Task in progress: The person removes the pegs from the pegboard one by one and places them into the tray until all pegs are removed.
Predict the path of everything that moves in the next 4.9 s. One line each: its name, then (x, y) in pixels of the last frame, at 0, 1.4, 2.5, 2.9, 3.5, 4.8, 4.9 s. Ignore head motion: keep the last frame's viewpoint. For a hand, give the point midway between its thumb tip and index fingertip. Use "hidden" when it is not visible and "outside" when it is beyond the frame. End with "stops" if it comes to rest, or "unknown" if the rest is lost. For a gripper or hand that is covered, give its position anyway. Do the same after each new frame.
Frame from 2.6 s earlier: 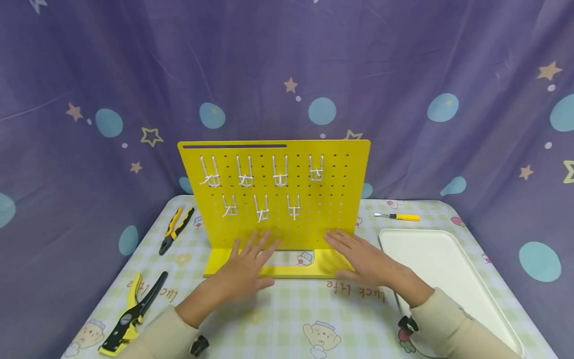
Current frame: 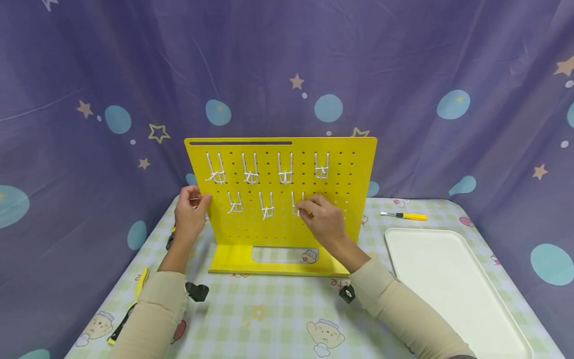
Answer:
white wire peg hook: (298, 204) (391, 216) (402, 245) stops
right hand: (291, 207) (386, 224) (399, 244) (399, 243) (402, 217) (274, 211) (268, 211)

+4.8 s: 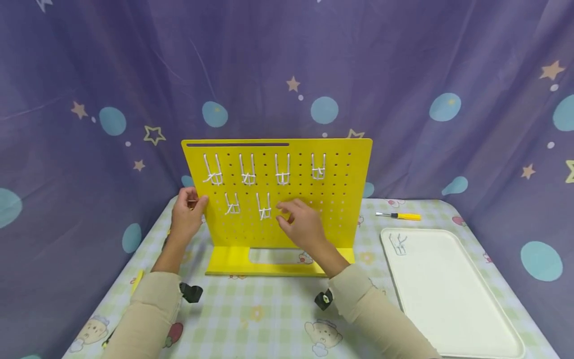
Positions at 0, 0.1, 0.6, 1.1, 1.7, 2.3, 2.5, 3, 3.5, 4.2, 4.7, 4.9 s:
white wire peg hook: (264, 207) (264, 207) (263, 208) (262, 207) (262, 207) (273, 210) (283, 211) (320, 215) (360, 216) (407, 211) (417, 231) (416, 241)
right hand: (271, 212) (266, 212) (257, 212) (257, 212) (255, 211) (268, 213) (278, 216) (314, 220) (356, 220) (401, 213) (412, 231) (412, 241)

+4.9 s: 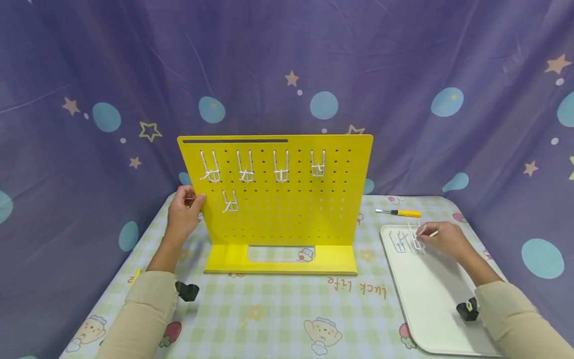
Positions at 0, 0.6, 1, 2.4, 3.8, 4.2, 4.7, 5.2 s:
right hand: (412, 238) (413, 245) (416, 244) (348, 215) (231, 207) (221, 206) stops

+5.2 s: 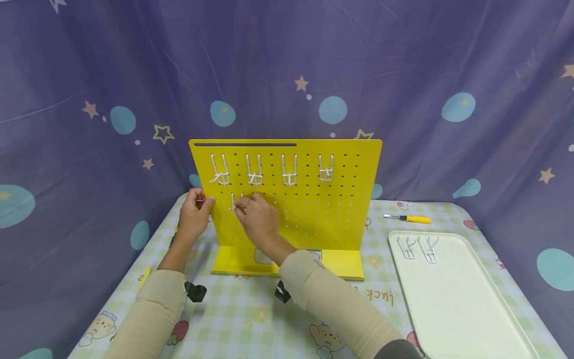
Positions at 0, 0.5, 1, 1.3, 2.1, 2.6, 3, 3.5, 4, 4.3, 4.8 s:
white wire peg hook: (236, 204) (236, 203) (236, 204) (235, 204) (234, 204) (248, 215) (285, 223) (342, 231) (413, 222) (446, 226) (450, 246)
right hand: (227, 206) (226, 207) (228, 205) (229, 205) (227, 205) (240, 218) (277, 226) (337, 232) (409, 224) (440, 226) (444, 245)

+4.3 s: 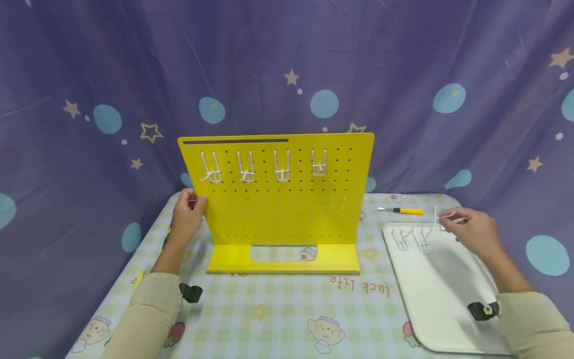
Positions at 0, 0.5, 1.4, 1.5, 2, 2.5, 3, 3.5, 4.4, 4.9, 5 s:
white wire peg hook: (439, 218) (443, 238) stops
right hand: (433, 218) (437, 237) (437, 239) (440, 238) (435, 211) (397, 187) (352, 177) (322, 170) (312, 166) stops

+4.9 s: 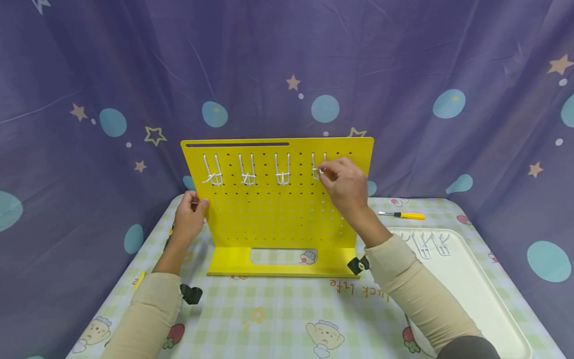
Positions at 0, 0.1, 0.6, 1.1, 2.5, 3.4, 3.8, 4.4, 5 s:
white wire peg hook: (317, 169) (317, 168) (321, 167) (354, 190) (408, 274) stops
right hand: (312, 169) (312, 168) (314, 168) (347, 191) (403, 274) (404, 276) (419, 255) (371, 202) (316, 183)

